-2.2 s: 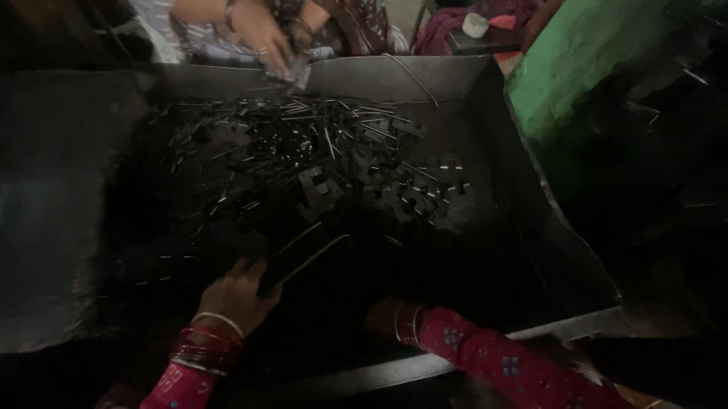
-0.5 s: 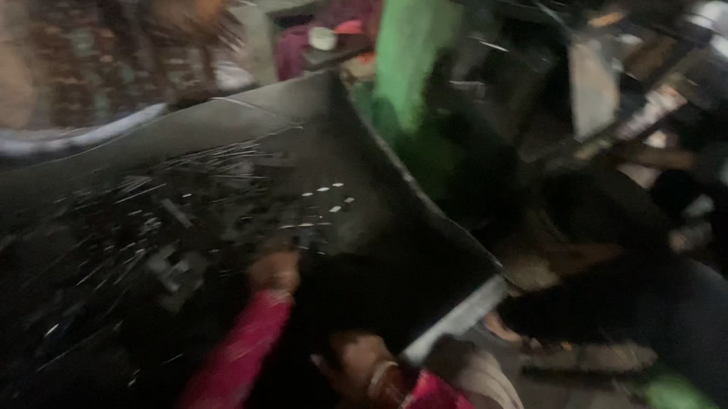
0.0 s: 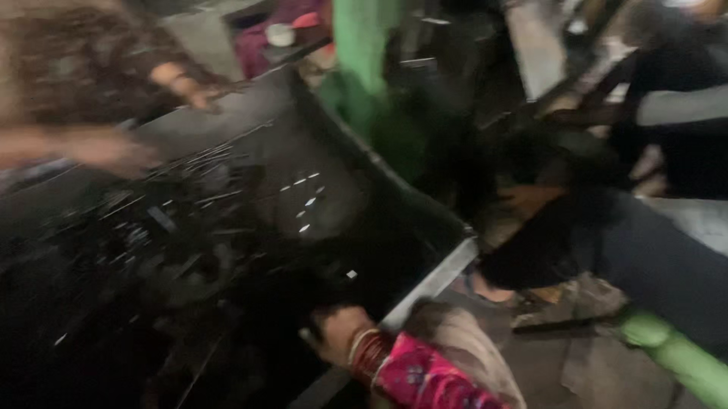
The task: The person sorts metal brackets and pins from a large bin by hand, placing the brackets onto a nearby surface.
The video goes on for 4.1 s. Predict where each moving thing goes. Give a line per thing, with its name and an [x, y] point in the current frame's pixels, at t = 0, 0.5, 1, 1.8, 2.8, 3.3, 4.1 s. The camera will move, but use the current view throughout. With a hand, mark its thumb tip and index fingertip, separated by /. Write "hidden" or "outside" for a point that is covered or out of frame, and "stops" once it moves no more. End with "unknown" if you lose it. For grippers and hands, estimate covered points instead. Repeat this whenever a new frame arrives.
two-pronged metal rake: hidden [285, 209] [264, 260] [221, 366] [228, 248] [160, 330] hidden
left hand: [211, 336]/[202, 317] [300, 231]/[299, 232] [282, 312]/[269, 305] outside/[182, 376] [221, 285]/[230, 253] [100, 388]/[120, 330] [301, 330]/[304, 306]
right hand: [303, 332]/[321, 326] [315, 317]/[329, 315] [338, 299]/[339, 300] [343, 287]/[342, 291] [345, 289]/[351, 288] [337, 294]/[345, 284] [384, 272]/[366, 278]

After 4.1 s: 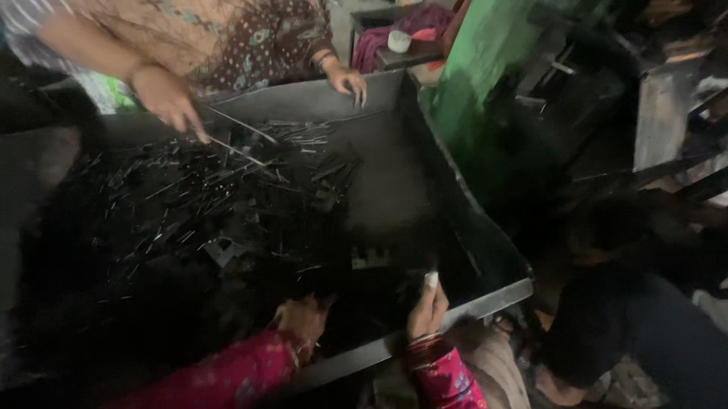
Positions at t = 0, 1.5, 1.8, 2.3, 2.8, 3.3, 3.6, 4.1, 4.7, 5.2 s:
two-pronged metal rake: hidden [181, 276] [108, 278] [79, 272] [98, 296] [118, 322] [105, 314] [105, 314] [105, 314] hidden
left hand: [328, 316]/[335, 295] [156, 332]/[155, 311] [133, 314]/[155, 313] [29, 323]/[26, 309] outside/[15, 311] [28, 333]/[18, 317] [39, 325]/[5, 324] [123, 311]/[121, 305] [143, 304]/[145, 300] [144, 309]/[137, 303]
right hand: [431, 280]/[411, 282] [386, 269]/[391, 267] [289, 311]/[294, 299] [121, 302]/[126, 296] [93, 329]/[87, 306] [217, 352]/[195, 326] [137, 387]/[156, 353] [215, 311]/[220, 298] [227, 315]/[225, 305] [217, 326]/[225, 313]

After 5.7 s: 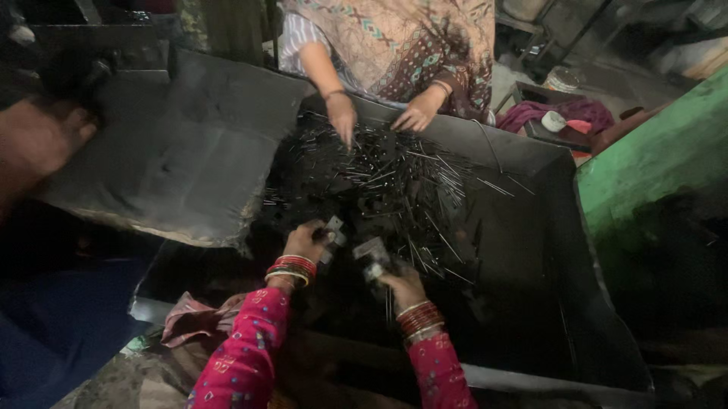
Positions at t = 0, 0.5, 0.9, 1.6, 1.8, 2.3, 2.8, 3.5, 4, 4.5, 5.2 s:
notched metal hinge bracket: [330, 236] [323, 225] [325, 220] [351, 234] [386, 260] [214, 151] [215, 159] hidden hidden hidden hidden
notched metal hinge plate: [372, 257] [390, 240] [402, 254] [425, 267] [399, 260] hidden hidden hidden hidden hidden hidden
notched metal hinge bracket: hidden hidden hidden hidden hidden hidden hidden [348, 249] [369, 257] [338, 202] [207, 174]
notched metal hinge plate: hidden hidden hidden hidden hidden hidden [413, 275] [393, 291] [395, 290] hidden hidden
left hand: [331, 236]/[326, 227] [319, 219]/[307, 211] [320, 215]/[312, 211] [343, 226]/[339, 222] [386, 270]/[380, 253] [215, 181]/[203, 148] [271, 209]/[263, 198] [351, 241]/[350, 239] [366, 267]/[361, 253] [328, 228]/[335, 197] [299, 244]/[297, 247]
right hand: [379, 274]/[393, 260] [392, 253]/[395, 236] [398, 259]/[391, 240] [435, 250]/[422, 250] [408, 250]/[392, 259] [366, 314]/[369, 300] [418, 268]/[421, 257] [390, 305]/[387, 293] [401, 277]/[388, 270] [333, 325]/[315, 313] [393, 260]/[397, 252]

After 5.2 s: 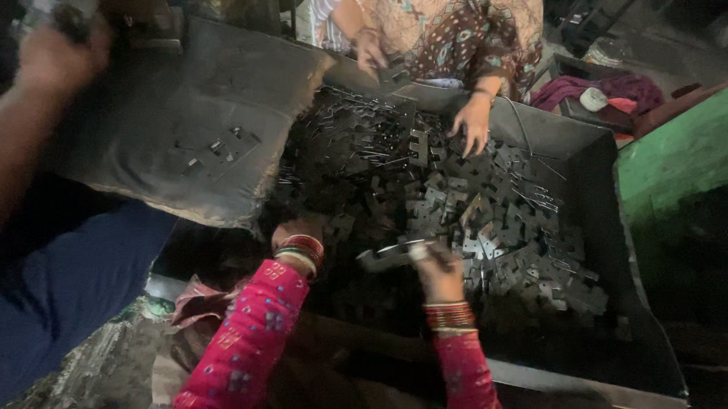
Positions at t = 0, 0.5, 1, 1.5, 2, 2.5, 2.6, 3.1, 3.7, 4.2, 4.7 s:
notched metal hinge bracket: hidden [337, 227] [389, 226] [371, 207] [346, 168] [197, 134] [201, 136] [216, 145] hidden hidden hidden
notched metal hinge plate: [394, 254] [436, 255] [438, 260] hidden hidden hidden hidden hidden hidden hidden hidden
notched metal hinge bracket: hidden hidden hidden hidden hidden hidden hidden [337, 229] [381, 204] [406, 261] [354, 168]
notched metal hinge plate: hidden hidden hidden hidden hidden [450, 280] [448, 275] [477, 278] [485, 293] [414, 269] hidden
left hand: [318, 227]/[316, 230] [330, 244]/[326, 232] [390, 228]/[389, 219] [349, 223]/[362, 205] [332, 187]/[339, 170] [208, 135]/[197, 133] [252, 148]/[242, 142] [323, 222]/[321, 217] [360, 190]/[371, 210] [411, 271]/[408, 253] [341, 192]/[346, 174]
right hand: [416, 247]/[420, 239] [428, 266]/[446, 261] [456, 258]/[451, 248] [372, 276]/[374, 266] [367, 307]/[367, 281] [465, 284]/[463, 268] [475, 281]/[471, 266] [459, 275]/[464, 265] [500, 278]/[488, 274] [428, 248]/[407, 252] [365, 252]/[361, 240]

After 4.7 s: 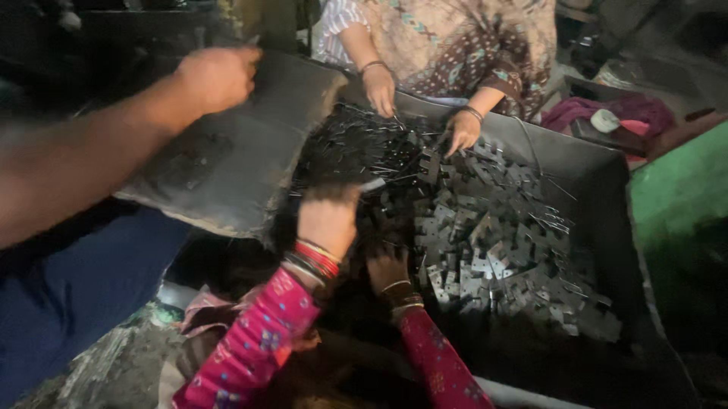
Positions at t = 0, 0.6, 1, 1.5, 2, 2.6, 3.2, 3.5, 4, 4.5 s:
notched metal hinge bracket: [362, 187] [231, 149] [231, 149] [231, 149] hidden hidden hidden hidden hidden hidden
notched metal hinge bracket: hidden hidden hidden hidden [409, 252] [424, 297] [237, 153] [224, 164] stops
notched metal hinge plate: hidden hidden hidden hidden hidden hidden hidden hidden [494, 279] [441, 274]
left hand: [348, 208]/[355, 190] [352, 218]/[347, 211] [357, 254]/[354, 232] [345, 241]/[342, 226] [406, 265]/[405, 258] [418, 306]/[415, 279] [248, 156]/[241, 140] [355, 221]/[351, 212] [338, 256]/[336, 251] [386, 243]/[388, 230]
right hand: [371, 268]/[367, 256] [385, 276]/[394, 258] [506, 276]/[500, 263] [418, 311]/[442, 300] [457, 302]/[449, 291] [454, 293]/[427, 295] [371, 264]/[372, 263] [377, 260]/[385, 265] [502, 287]/[491, 267] [423, 282]/[434, 275]

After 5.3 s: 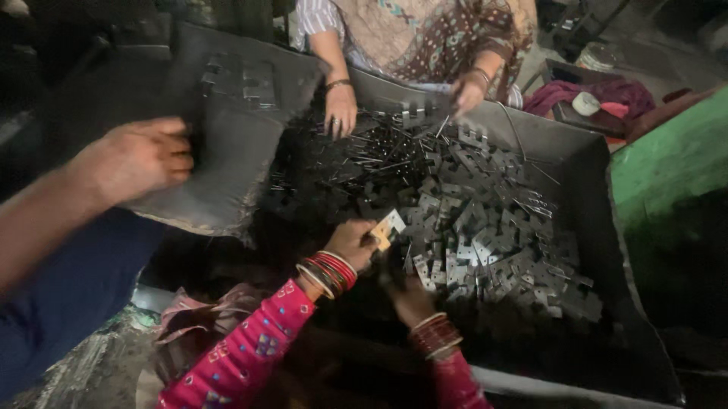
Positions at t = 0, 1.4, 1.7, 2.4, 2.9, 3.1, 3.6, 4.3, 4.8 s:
notched metal hinge bracket: hidden [350, 249] [371, 240] [395, 258] [176, 137] [182, 144] [199, 164] stops
notched metal hinge plate: [394, 270] [460, 287] [403, 277] [406, 267] hidden hidden hidden hidden hidden
notched metal hinge bracket: hidden hidden hidden hidden hidden hidden hidden [350, 255] [386, 272]
notched metal hinge plate: hidden hidden hidden hidden hidden hidden [464, 236] [423, 247] [403, 268]
left hand: [378, 237]/[380, 226] [358, 252]/[349, 242] [361, 225]/[363, 216] [387, 267]/[389, 257] [176, 136]/[171, 131] [227, 142]/[208, 125] [330, 273]/[325, 271] [355, 249]/[352, 228] [392, 271]/[373, 252]
right hand: [385, 280]/[388, 271] [470, 273]/[466, 261] [395, 278]/[411, 272] [394, 283]/[406, 251] [349, 317]/[350, 303] [338, 310]/[333, 283] [476, 271]/[484, 254] [410, 256]/[427, 251] [399, 268]/[407, 253]

